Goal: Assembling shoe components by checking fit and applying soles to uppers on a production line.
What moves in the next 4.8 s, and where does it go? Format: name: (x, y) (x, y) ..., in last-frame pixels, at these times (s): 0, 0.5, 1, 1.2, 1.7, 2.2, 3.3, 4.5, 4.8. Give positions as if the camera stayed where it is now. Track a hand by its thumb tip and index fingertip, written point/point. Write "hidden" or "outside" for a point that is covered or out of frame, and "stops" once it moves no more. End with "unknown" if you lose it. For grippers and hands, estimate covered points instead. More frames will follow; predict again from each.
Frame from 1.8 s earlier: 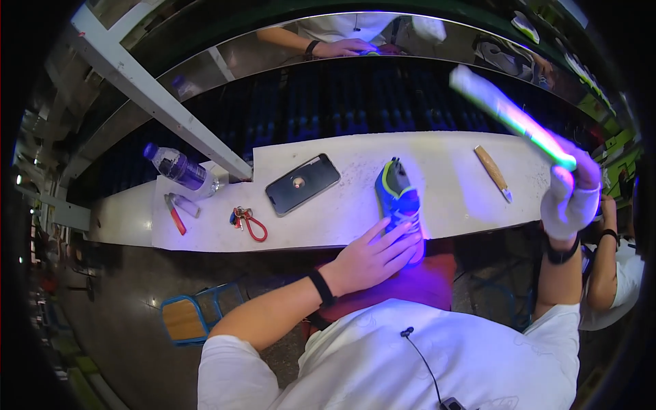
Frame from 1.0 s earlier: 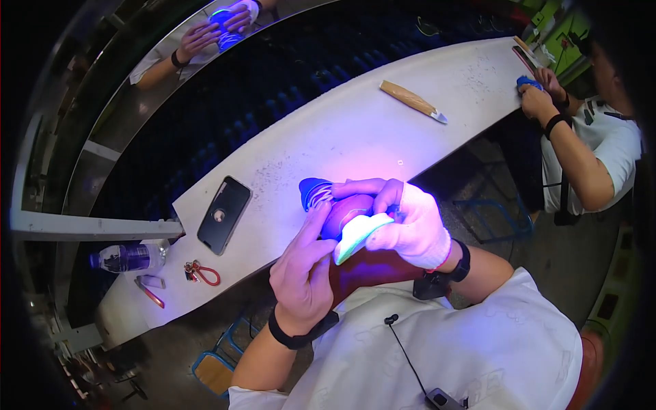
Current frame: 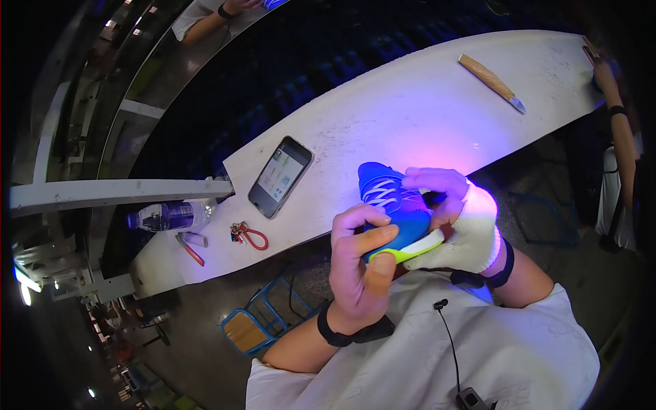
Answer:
blue shoe upper: (395, 205) (369, 222) (348, 230) (350, 229) (437, 192) (430, 194) (403, 167) (464, 164) (405, 204)
white and lime shoe sole: (410, 249) (371, 267) (359, 261) (367, 255) (468, 235) (463, 245) (441, 145) (473, 233) (421, 239)
left hand: (395, 259)/(391, 230) (390, 280)/(366, 241) (361, 268)/(325, 219) (365, 263)/(327, 221) (435, 244)/(433, 208) (454, 249)/(431, 237) (429, 207)/(394, 146) (448, 222)/(449, 196) (423, 261)/(398, 197)
right hand: (406, 258)/(436, 230) (397, 255)/(401, 230) (374, 237)/(370, 217) (377, 239)/(382, 233) (455, 278)/(466, 208) (445, 270)/(451, 213) (422, 165)/(404, 126) (476, 253)/(457, 193) (420, 252)/(433, 169)

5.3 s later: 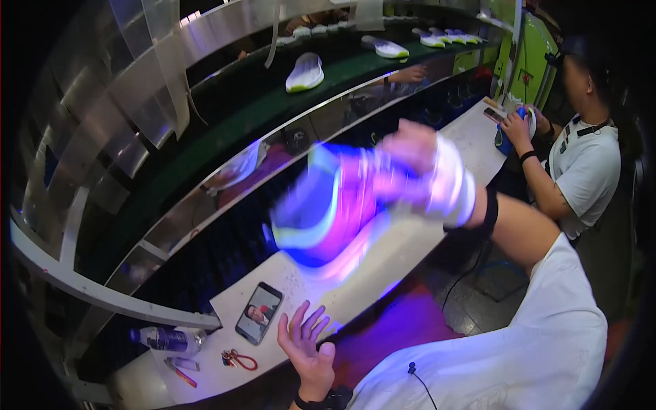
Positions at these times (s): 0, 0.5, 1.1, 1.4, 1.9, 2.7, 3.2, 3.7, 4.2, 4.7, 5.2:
blue shoe upper: hidden hidden hidden (330, 282) (330, 286) (348, 286) (366, 296) (363, 312) (341, 314) (320, 333) (331, 333)
white and lime shoe sole: hidden hidden hidden hidden hidden (404, 264) (383, 315) (383, 333) (347, 340) (331, 353) (345, 356)
left hand: (330, 341)/(284, 312) (332, 315)/(303, 298) (348, 305)/(333, 292) (355, 299)/(343, 274) (356, 295)/(342, 274) (359, 295)/(337, 279) (376, 330)/(361, 321) (377, 347)/(348, 342) (345, 348)/(328, 327) (328, 355)/(300, 325) (342, 364)/(313, 326)
right hand: (381, 199)/(364, 183) (252, 92)/(258, 76) (362, 153)/(355, 131) (311, 194)/(288, 201) (287, 88)/(303, 82) (427, 252)/(422, 242) (386, 319)/(393, 303) (381, 341)/(395, 319) (360, 344)/(366, 321) (345, 350)/(350, 324) (360, 340)/(361, 323)

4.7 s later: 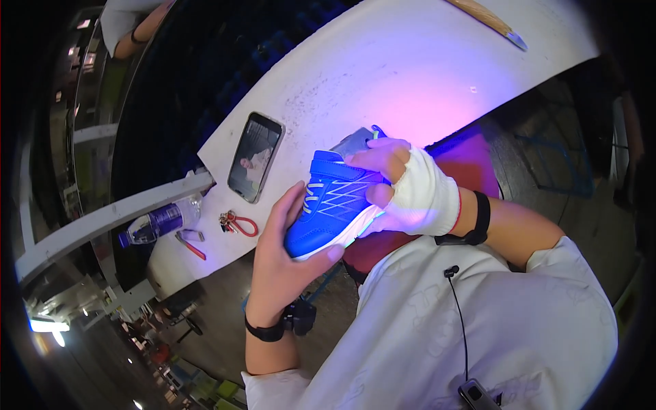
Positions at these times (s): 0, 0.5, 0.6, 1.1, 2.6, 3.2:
blue shoe upper: (333, 200) (350, 199) (403, 166) (434, 160) (327, 117) (477, 137)
white and lime shoe sole: (346, 235) (366, 240) (420, 221) (473, 215) (366, 71) (501, 115)
left hand: (341, 243)/(303, 187) (360, 256)/(322, 190) (388, 238)/(373, 178) (458, 210)/(430, 197) (371, 137)/(335, 110) (459, 163)/(433, 132)
right hand: (369, 224)/(379, 189) (392, 211)/(397, 188) (426, 224)/(447, 160) (454, 251)/(457, 179) (330, 7)/(324, 31) (519, 138)/(442, 73)

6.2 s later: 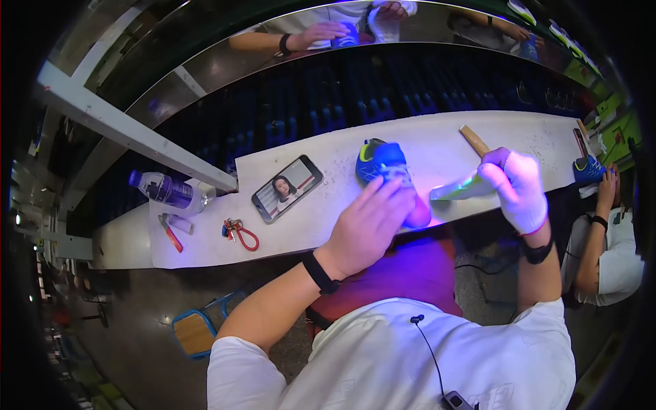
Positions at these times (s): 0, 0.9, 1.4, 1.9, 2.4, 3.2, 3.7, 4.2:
blue shoe upper: (390, 179) (416, 220) (406, 237) (378, 228) (337, 238) (422, 223) (427, 222) (440, 219)
white and lime shoe sole: (463, 187) (426, 252) (413, 274) (372, 265) (340, 264) (438, 255) (445, 264) (446, 243)
left hand: (393, 228)/(408, 204) (413, 270)/(399, 247) (401, 283)/(378, 262) (377, 266)/(364, 236) (337, 271)/(318, 220) (404, 267)/(411, 237) (426, 266)/(418, 251) (418, 253)/(411, 230)
right hand: (492, 170)/(491, 163) (423, 264)/(440, 245) (407, 290)/(433, 264) (378, 269)/(395, 250) (354, 264)/(373, 243) (427, 290)/(441, 232) (427, 283)/(435, 240) (470, 247)/(472, 226)

